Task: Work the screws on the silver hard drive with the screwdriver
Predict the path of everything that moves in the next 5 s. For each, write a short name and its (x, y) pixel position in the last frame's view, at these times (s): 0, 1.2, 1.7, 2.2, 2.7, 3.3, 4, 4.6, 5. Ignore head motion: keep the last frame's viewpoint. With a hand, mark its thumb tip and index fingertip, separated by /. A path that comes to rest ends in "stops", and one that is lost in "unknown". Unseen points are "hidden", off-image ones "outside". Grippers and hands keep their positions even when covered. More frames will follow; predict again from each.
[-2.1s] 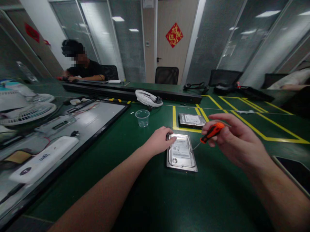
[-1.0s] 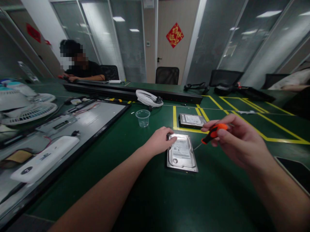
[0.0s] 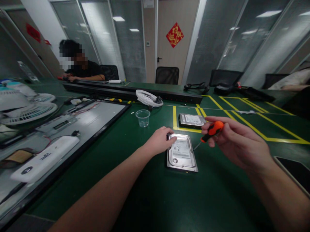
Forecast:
right hand: (220, 125)/(209, 119) (219, 128)/(212, 120) (213, 133)/(219, 128) (214, 131)/(216, 128) (221, 125)/(210, 123) (219, 126)/(209, 122) (215, 130)/(211, 126) (219, 127)/(209, 122) (214, 135)/(216, 126)

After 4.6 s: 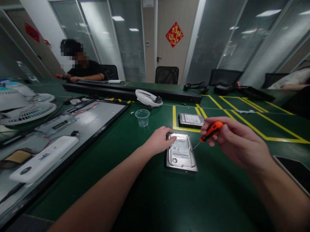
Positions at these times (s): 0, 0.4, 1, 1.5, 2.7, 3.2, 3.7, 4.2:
right hand: (219, 127)/(209, 121) (213, 134)/(216, 126) (210, 134)/(219, 127) (213, 131)/(219, 128) (212, 132)/(220, 129) (214, 130)/(213, 124) (216, 129)/(210, 121) (218, 130)/(209, 119)

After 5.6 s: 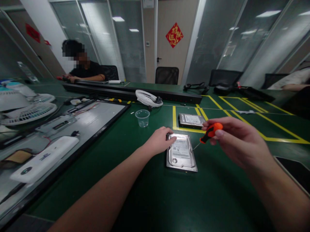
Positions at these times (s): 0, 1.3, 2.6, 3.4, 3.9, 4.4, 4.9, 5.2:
right hand: (214, 132)/(212, 123) (211, 132)/(219, 129) (212, 133)/(221, 129) (219, 127)/(210, 118) (218, 127)/(216, 122) (221, 124)/(213, 116) (218, 127)/(212, 117) (214, 129)/(218, 118)

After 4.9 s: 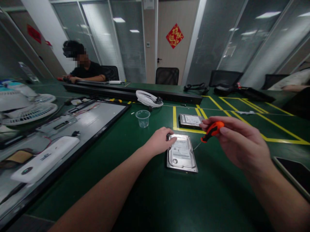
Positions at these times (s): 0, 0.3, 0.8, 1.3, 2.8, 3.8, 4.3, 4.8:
right hand: (219, 127)/(212, 118) (214, 129)/(218, 118) (214, 129)/(214, 118) (212, 131)/(215, 118) (215, 130)/(218, 117) (214, 130)/(218, 117) (216, 128)/(216, 118) (216, 128)/(215, 118)

